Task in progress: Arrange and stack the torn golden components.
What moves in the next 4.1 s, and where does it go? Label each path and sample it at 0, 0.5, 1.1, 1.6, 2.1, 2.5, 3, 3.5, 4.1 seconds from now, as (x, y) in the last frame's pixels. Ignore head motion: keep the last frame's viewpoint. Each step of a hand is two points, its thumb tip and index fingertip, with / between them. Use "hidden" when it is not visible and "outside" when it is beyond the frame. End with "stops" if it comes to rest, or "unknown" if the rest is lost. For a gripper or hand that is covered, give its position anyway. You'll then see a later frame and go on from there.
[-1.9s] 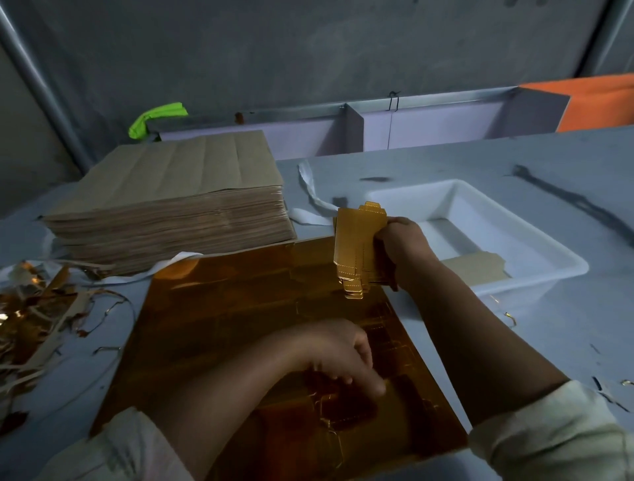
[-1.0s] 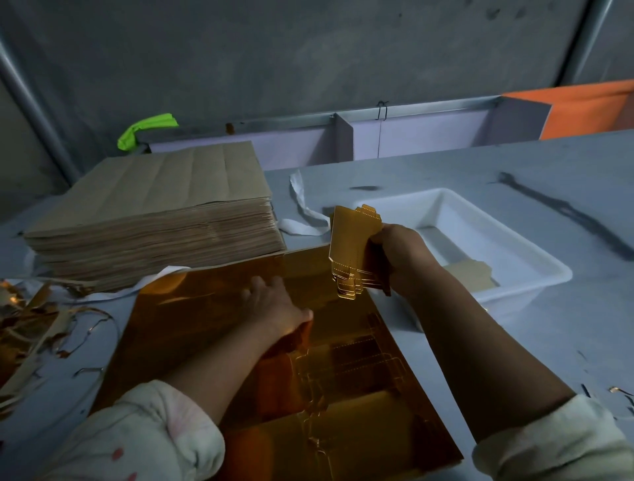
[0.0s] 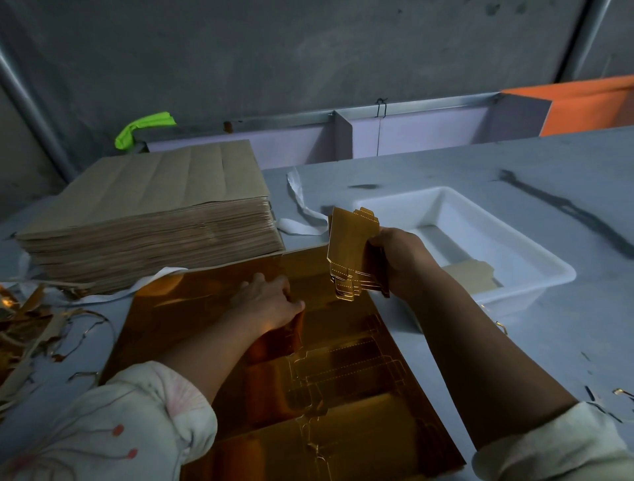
stack of golden die-cut cards: (354, 252) (354, 251) (359, 246) (366, 238) (370, 236) (370, 237) (367, 239) (319, 283) (319, 271)
left hand: (304, 302)/(288, 287) (300, 300)/(279, 278) (299, 291)/(267, 277) (296, 289)/(271, 274) (295, 287)/(277, 272) (294, 277)/(266, 258) (284, 269)/(265, 258) (308, 252)/(320, 268) (314, 295)/(302, 277)
right hand: (370, 240)/(362, 243) (371, 238)/(363, 241) (375, 241)/(363, 237) (376, 240)/(366, 236) (376, 237)/(370, 239) (376, 236)/(367, 236) (377, 239)/(363, 234) (340, 269)/(334, 257) (332, 263)/(327, 253)

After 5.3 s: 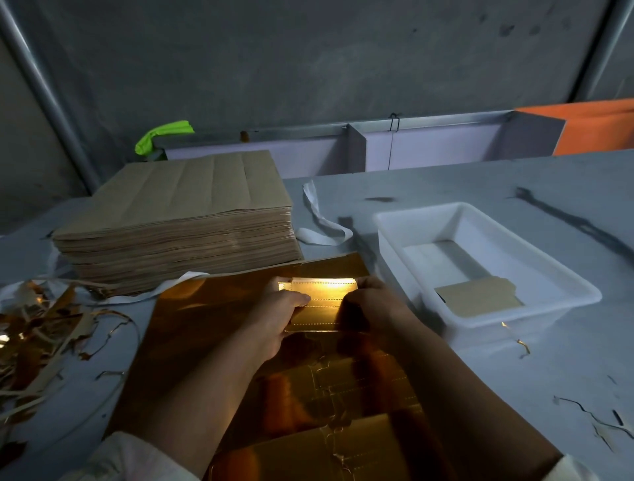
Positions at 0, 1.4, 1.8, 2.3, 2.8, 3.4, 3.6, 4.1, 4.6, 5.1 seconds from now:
stack of golden die-cut cards: (319, 303) (350, 315) (363, 352) stops
left hand: (308, 298)/(298, 279) (321, 305)/(322, 296) (288, 305)/(290, 295) (302, 315)/(278, 300) (322, 322)/(289, 289) (314, 314)/(315, 298) (321, 313)/(312, 299) (303, 302)/(293, 296) (295, 301)/(285, 306) (300, 306)/(298, 314)
right hand: (349, 297)/(345, 287) (372, 298)/(372, 304) (379, 315)/(384, 336) (381, 322)/(386, 336) (379, 321)/(385, 336) (376, 320)/(383, 337) (376, 322)/(384, 339) (378, 323)/(384, 340) (380, 321)/(386, 337) (383, 317)/(389, 334)

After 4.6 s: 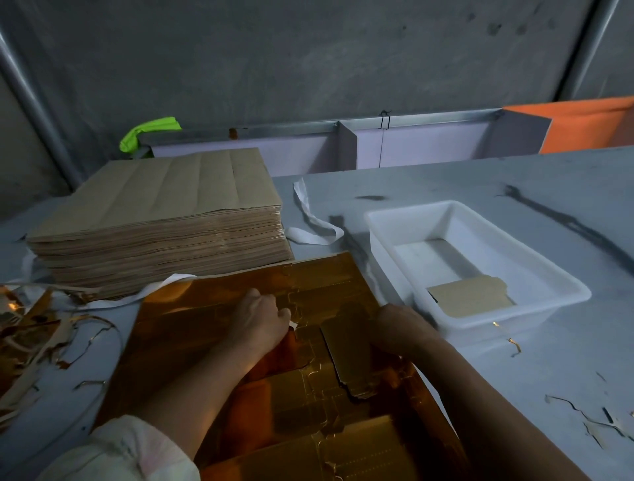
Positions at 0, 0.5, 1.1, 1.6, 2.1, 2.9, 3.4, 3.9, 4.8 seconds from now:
stack of golden die-cut cards: (354, 354) (353, 352) (351, 314) (317, 310) (311, 314) hidden hidden hidden (313, 310)
golden film waste trim: (290, 322) (292, 316) (267, 300) (258, 302) (257, 300) (264, 281) (279, 249) (284, 244) (295, 244)
left hand: (286, 303)/(275, 308) (291, 308)/(288, 316) (250, 293)/(254, 299) (239, 298)/(241, 300) (239, 301)/(245, 300) (245, 306)/(247, 308) (258, 284)/(261, 297) (266, 282)/(248, 267) (267, 283)/(250, 268)
right hand: (372, 322)/(378, 338) (376, 318)/(382, 336) (373, 291)/(375, 306) (338, 289)/(339, 308) (328, 284)/(332, 301) (280, 248)/(275, 257) (284, 231)/(279, 239) (282, 240)/(279, 245) (299, 234)/(296, 236)

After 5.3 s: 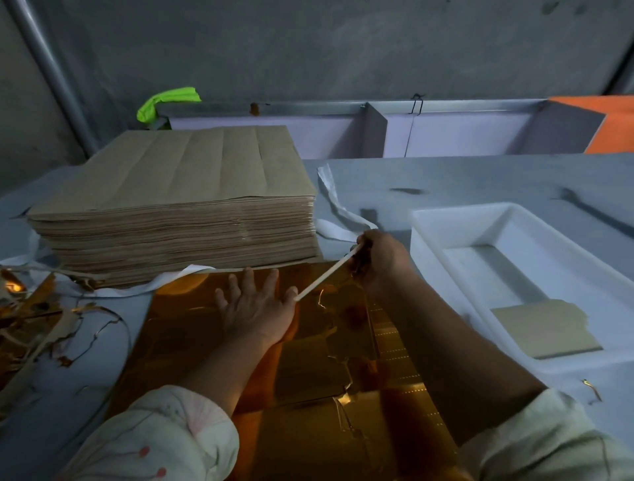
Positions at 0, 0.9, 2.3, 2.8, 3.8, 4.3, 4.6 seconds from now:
golden film waste trim: (352, 253) (394, 300) (399, 297) (384, 385) (344, 393) (361, 390) (400, 389)
left hand: (295, 285)/(274, 263) (293, 273)/(270, 250) (328, 363)/(309, 323) (340, 385)/(330, 334) (361, 472)/(346, 400) outside/(342, 397) outside/(341, 395)
right hand: (360, 241)/(356, 243) (365, 251)/(368, 273) (396, 305)/(394, 314) (396, 416)/(389, 409) (361, 438)/(368, 428) (364, 423)/(372, 433) (374, 369)/(382, 396)

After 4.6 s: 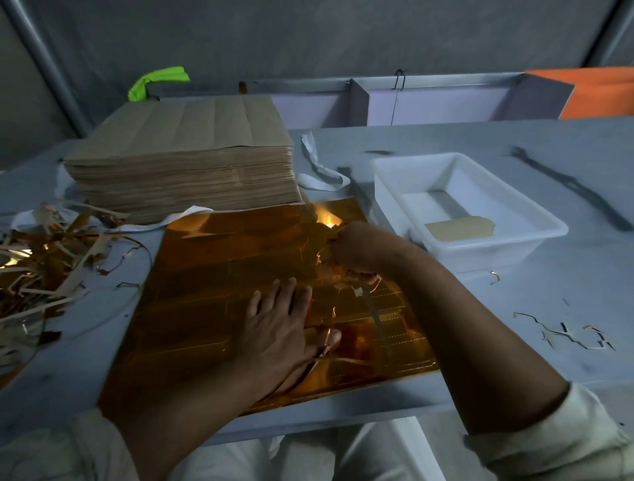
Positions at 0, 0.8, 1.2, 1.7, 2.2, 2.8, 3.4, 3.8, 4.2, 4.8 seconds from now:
golden film waste trim: (347, 263) (362, 232) (363, 229) (322, 252) (292, 267) (301, 271) (301, 259) (308, 269) (306, 269) (319, 271)
left hand: (338, 334)/(310, 279) (338, 332)/(310, 279) (334, 280)/(315, 273) (324, 230)/(327, 233) (299, 228)/(313, 227) (333, 218)/(329, 233) (314, 212)/(319, 221) (326, 225)/(329, 235) (344, 229)/(336, 235) (358, 261)/(355, 263)
right hand: (329, 252)/(335, 268) (363, 215)/(362, 231) (358, 209)/(356, 223) (309, 268)/(308, 260) (354, 250)/(358, 249) (346, 260)/(345, 265) (341, 277)/(346, 286) (336, 276)/(340, 282) (338, 261)/(338, 265) (324, 203)/(321, 225)

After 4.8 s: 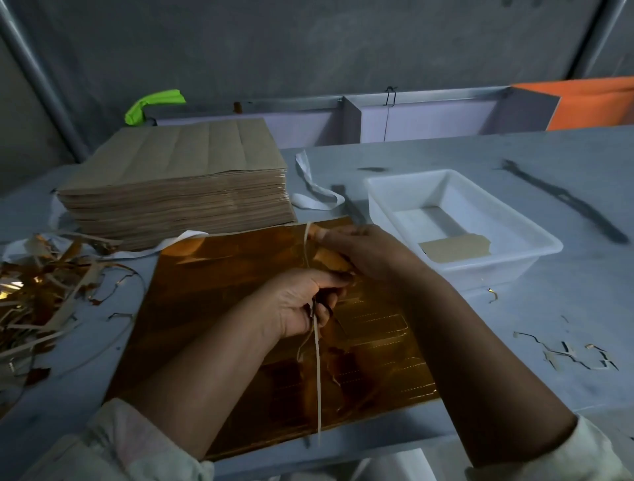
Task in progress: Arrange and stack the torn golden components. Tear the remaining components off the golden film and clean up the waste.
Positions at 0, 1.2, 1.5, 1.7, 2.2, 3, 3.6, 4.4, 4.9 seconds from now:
golden film waste trim: (314, 298) (302, 312) (283, 306) (268, 307) (257, 316) (257, 318) (199, 297) (67, 289) (120, 278)
thin curved golden strip: hidden (344, 351) (324, 350) (314, 355) (312, 363) (323, 365) (311, 360) (305, 354) (303, 356)
left hand: (353, 286)/(350, 288) (353, 304)/(357, 304) (323, 292)/(324, 292) (302, 288)/(303, 290) (289, 277)/(297, 285) (270, 278)/(276, 284) (215, 253)/(223, 260) (112, 262)/(101, 275) (118, 278)/(73, 257)
right hand: (317, 229)/(314, 251) (300, 237)/(294, 237) (335, 233)/(327, 241) (314, 279)/(304, 289) (281, 327)/(291, 334) (288, 339)/(299, 348) (282, 323)/(290, 337) (280, 315)/(286, 332) (279, 316)/(286, 329)

